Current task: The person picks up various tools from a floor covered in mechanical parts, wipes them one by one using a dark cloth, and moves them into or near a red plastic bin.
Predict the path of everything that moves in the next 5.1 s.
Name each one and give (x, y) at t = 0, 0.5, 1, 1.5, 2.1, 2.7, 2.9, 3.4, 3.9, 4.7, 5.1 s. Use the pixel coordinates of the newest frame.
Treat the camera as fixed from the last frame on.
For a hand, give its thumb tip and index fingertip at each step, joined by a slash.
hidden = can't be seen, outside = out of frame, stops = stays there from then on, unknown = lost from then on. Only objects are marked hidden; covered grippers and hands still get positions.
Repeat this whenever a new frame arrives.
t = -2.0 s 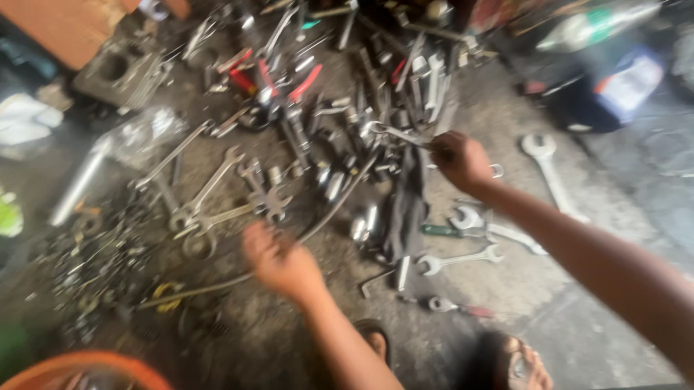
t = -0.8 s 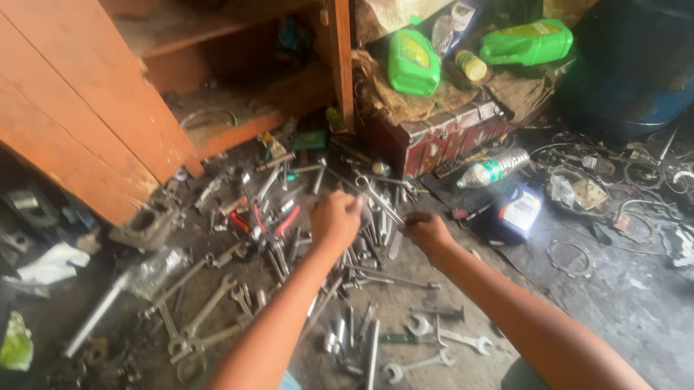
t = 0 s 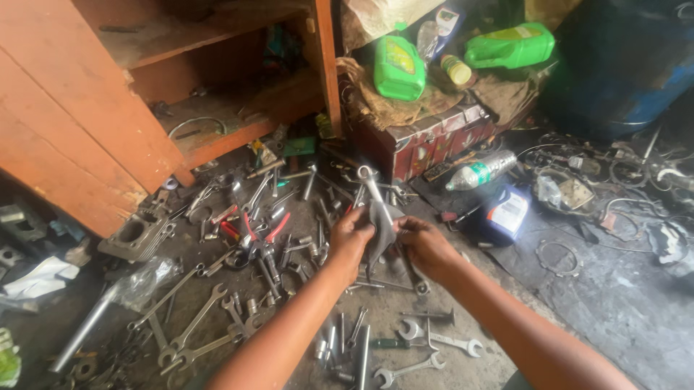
dark gray cloth: (378, 234) (366, 250) (374, 252) (368, 264) (374, 273) (373, 259) (373, 257) (379, 262) (378, 256) (389, 264) (392, 265)
long silver ring spanner: (393, 230) (364, 236) (372, 234) (370, 247) (371, 247) (373, 236) (370, 235) (374, 237) (383, 234) (389, 250) (391, 248)
left hand: (373, 227)/(376, 207) (354, 225)/(339, 207) (364, 228)/(354, 209) (371, 218)/(357, 212) (359, 216)/(347, 207) (359, 209)/(340, 194) (354, 201)/(321, 182) (346, 198)/(296, 177) (359, 192)/(325, 171) (371, 210)/(336, 181) (379, 213)/(337, 189)
right hand: (397, 233)/(392, 225) (374, 242)/(378, 242) (380, 230)/(380, 230) (381, 230)/(379, 229) (367, 243)/(371, 248) (368, 227)/(370, 241) (364, 233)/(365, 243) (378, 247)/(375, 247) (370, 217)/(366, 226) (381, 243)/(383, 241) (387, 246)/(385, 245)

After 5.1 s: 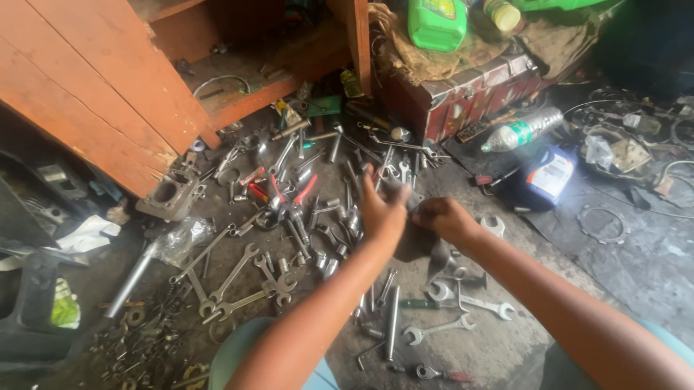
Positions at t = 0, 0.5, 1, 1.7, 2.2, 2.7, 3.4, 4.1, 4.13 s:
dark gray cloth: (420, 236) (404, 239) (399, 238) (400, 228) (397, 228) (372, 210) (397, 228) (408, 204) (416, 202)
long silver ring spanner: (420, 219) (401, 220) (396, 214) (404, 209) (398, 202) (372, 189) (357, 179) (367, 170) (370, 170)
left hand: (408, 182)/(366, 156) (383, 185)/(339, 164) (378, 185)/(332, 159) (392, 185)/(350, 155) (384, 183)/(350, 162) (346, 148)/(346, 153) (309, 135)/(312, 152) (303, 127)/(319, 146) (299, 126)/(316, 145)
right hand: (414, 217)/(412, 216) (404, 221)/(403, 220) (397, 223)/(396, 223) (401, 211)/(401, 206) (399, 200)/(399, 205) (402, 212)/(404, 208) (424, 211)/(417, 209) (445, 182)/(436, 183) (451, 179)/(442, 180)

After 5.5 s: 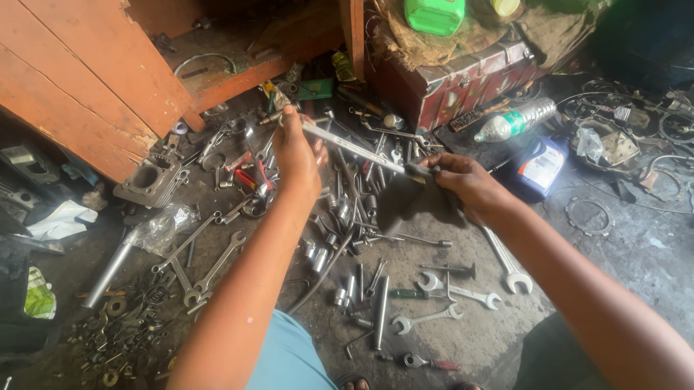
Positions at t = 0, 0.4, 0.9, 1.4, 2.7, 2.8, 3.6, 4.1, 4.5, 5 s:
dark gray cloth: (418, 198) (425, 213) (440, 239) (423, 199) (433, 177) (426, 188) (426, 189) (476, 168) (456, 228) (433, 212)
long silver ring spanner: (363, 153) (376, 141) (385, 152) (396, 184) (408, 169) (408, 169) (253, 171) hidden hidden hidden
left hand: (288, 106)/(304, 124) (359, 116)/(363, 124) (380, 161)/(377, 169) (379, 192)/(379, 193) (392, 179)/(397, 177) (396, 179)/(399, 174) (265, 178)/(256, 184) (152, 352)/(136, 346) (351, 214)/(348, 184) unknown
right hand: (434, 172)/(420, 167) (435, 183)/(415, 183) (429, 206)/(425, 200) (452, 178)/(435, 121) (439, 161)/(445, 107) (436, 156)/(446, 115) (472, 151)/(473, 143) (482, 143)/(480, 139) (436, 175)/(444, 169) unknown

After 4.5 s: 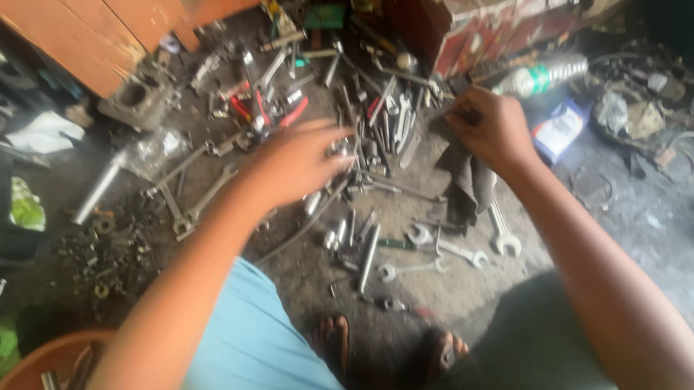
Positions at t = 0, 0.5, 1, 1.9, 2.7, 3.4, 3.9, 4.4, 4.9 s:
dark gray cloth: (466, 179) (441, 160) (421, 145) (393, 67) (467, 130) (542, 119) (497, 118) (444, 157) (415, 180)
small thin spanners: (367, 225) (367, 225) (367, 225) (367, 225) (367, 225) (367, 225) (380, 208) (373, 184) (393, 166)

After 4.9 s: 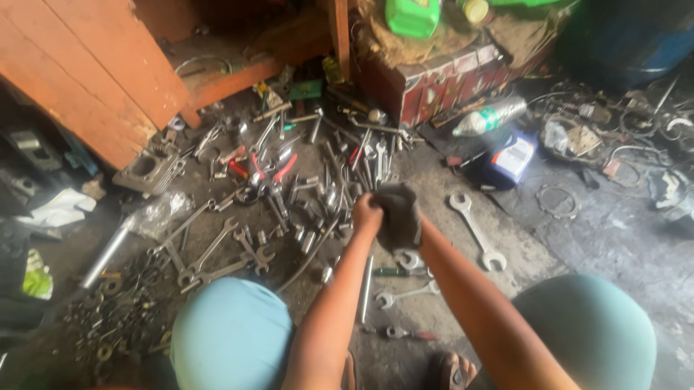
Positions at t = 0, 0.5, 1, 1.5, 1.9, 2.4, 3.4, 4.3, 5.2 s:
dark gray cloth: (398, 214) (404, 208) (401, 201) (402, 194) (434, 169) (416, 176) (412, 178) (407, 188) (417, 182)
small thin spanners: (376, 200) (380, 197) (382, 189) (375, 180) (386, 158) (385, 157) (362, 137) (361, 146) (308, 106)
left hand: (376, 202)/(376, 193) (378, 193)/(376, 193) (378, 186)/(378, 188) (378, 179)/(382, 179) (385, 169)/(388, 173) (386, 165)/(389, 172) (378, 151)/(377, 150) (364, 148)/(370, 145) (314, 112)/(318, 105)
right hand: (375, 222)/(373, 201) (377, 195)/(380, 195) (386, 184)/(389, 187) (381, 174)/(383, 172) (406, 146)/(412, 154) (390, 161)/(403, 165) (393, 146)/(391, 157) (385, 166)/(379, 173) (402, 147)/(395, 153)

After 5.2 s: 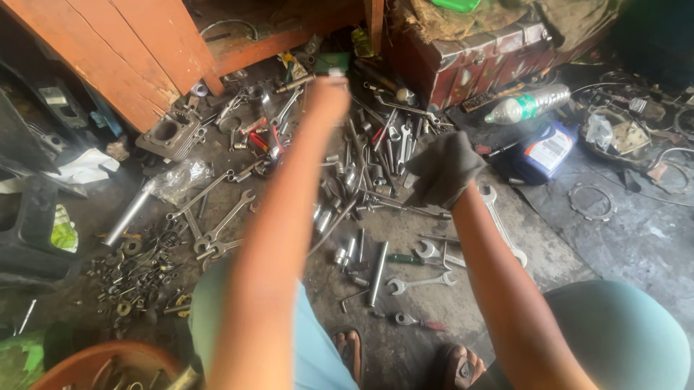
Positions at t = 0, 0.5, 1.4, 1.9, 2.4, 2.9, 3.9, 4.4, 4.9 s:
dark gray cloth: (444, 170) (470, 164) (469, 165) (457, 165) (565, 284) (542, 239) (471, 201) (467, 202) (484, 196)
large red-handled pliers: (276, 149) (276, 149) (276, 149) (276, 149) (276, 149) (323, 140) (454, 159) (476, 142) (481, 125)
left hand: (344, 84)/(349, 77) (152, 252)/(126, 262) (346, 237)/(335, 205) (331, 168)/(333, 166) (313, 149)/(303, 145) (327, 147)/(319, 157) (413, 156)/(428, 162) (447, 162)/(444, 172) (451, 149)/(451, 165)
right hand: (433, 130)/(424, 137) (460, 126)/(449, 132) (467, 120)/(455, 127) (458, 118)/(444, 126) (534, 248)/(538, 248) (528, 214)/(532, 210) (462, 165)/(448, 172) (467, 169)/(457, 179) (455, 180)/(461, 161)

